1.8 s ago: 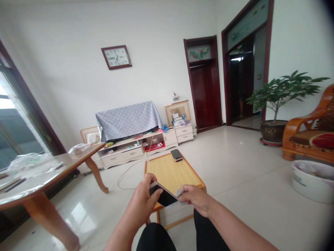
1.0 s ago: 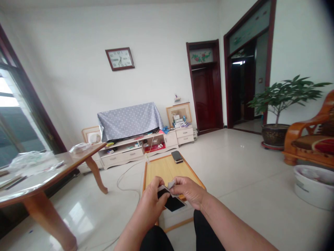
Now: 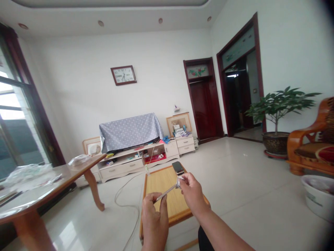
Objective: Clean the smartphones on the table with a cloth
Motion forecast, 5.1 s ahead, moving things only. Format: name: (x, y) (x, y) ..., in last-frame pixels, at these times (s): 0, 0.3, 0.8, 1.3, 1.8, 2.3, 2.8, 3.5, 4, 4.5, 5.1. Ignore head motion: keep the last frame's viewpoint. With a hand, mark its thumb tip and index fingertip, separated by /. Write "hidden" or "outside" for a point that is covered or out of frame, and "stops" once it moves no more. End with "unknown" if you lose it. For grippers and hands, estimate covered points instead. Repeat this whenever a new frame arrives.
white and silver smartphone: (166, 192) (167, 192) (166, 196) (166, 196) (164, 197) (164, 197) (165, 198) (165, 201) (164, 205) (163, 208) (166, 209)
small white cleaning cloth: (180, 181) (171, 187) (173, 189) (175, 188) (170, 194) (173, 187) (172, 191) (168, 195) (169, 199) (165, 205) (166, 202)
left hand: (164, 198)/(159, 197) (163, 199)/(159, 197) (167, 204)/(166, 203) (166, 206)/(166, 204) (163, 209)/(164, 208) (164, 208)/(163, 207) (164, 208)/(162, 209) (165, 208)/(162, 208) (164, 208)/(161, 206) (164, 209)/(155, 191) (164, 210)/(159, 190)
right hand: (178, 179)/(180, 180) (171, 191)/(170, 188) (173, 189)/(174, 193) (173, 191)/(174, 192) (169, 197)/(170, 197) (172, 189)/(172, 190) (172, 191)/(172, 192) (169, 199)/(169, 199) (169, 199)/(169, 202) (167, 206)/(165, 207) (168, 205)/(168, 206)

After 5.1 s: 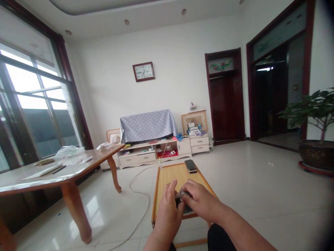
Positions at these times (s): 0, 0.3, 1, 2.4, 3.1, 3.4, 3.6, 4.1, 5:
white and silver smartphone: (182, 200) (185, 199) (187, 191) (181, 191) (178, 194) (175, 196) (180, 193) (178, 193) (181, 196)
small white cleaning cloth: (182, 194) (190, 186) (192, 182) (186, 181) (180, 187) (175, 193) (184, 183) (172, 195) (180, 194)
left hand: (179, 201)/(176, 182) (181, 198)/(178, 189) (184, 197)/(185, 195) (179, 199)/(181, 197) (177, 201)/(179, 201) (177, 202)/(179, 203) (177, 203)/(179, 201) (175, 201)/(178, 202) (182, 200)/(183, 201)
right hand: (184, 197)/(184, 198) (190, 189)/(192, 193) (191, 181)/(191, 185) (186, 184)/(186, 189) (182, 187)/(182, 193) (179, 192)/(179, 196) (183, 185)/(184, 192) (176, 194)/(176, 199) (184, 197)/(180, 197)

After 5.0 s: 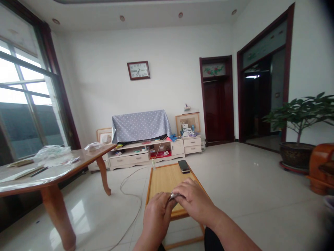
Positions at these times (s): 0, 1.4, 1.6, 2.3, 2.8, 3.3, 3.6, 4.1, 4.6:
white and silver smartphone: (174, 197) (183, 184) (184, 185) (182, 186) (181, 186) (179, 191) (182, 190) (181, 183) (175, 190)
small white cleaning cloth: (173, 195) (198, 180) (196, 181) (181, 195) (176, 200) (183, 194) (180, 199) (175, 191) (180, 176)
left hand: (175, 201)/(176, 202) (175, 199)/(177, 195) (177, 200)/(178, 196) (174, 200)/(177, 198) (171, 200)/(175, 204) (174, 202)/(177, 199) (177, 202)/(179, 200) (175, 194)/(175, 191) (172, 194)/(172, 190)
right hand: (178, 197)/(173, 198) (200, 171)/(200, 171) (196, 170)/(197, 173) (183, 187)/(181, 190) (179, 194)/(176, 197) (185, 186)/(183, 190) (184, 190)/(182, 193) (182, 199)/(176, 190) (185, 190)/(179, 177)

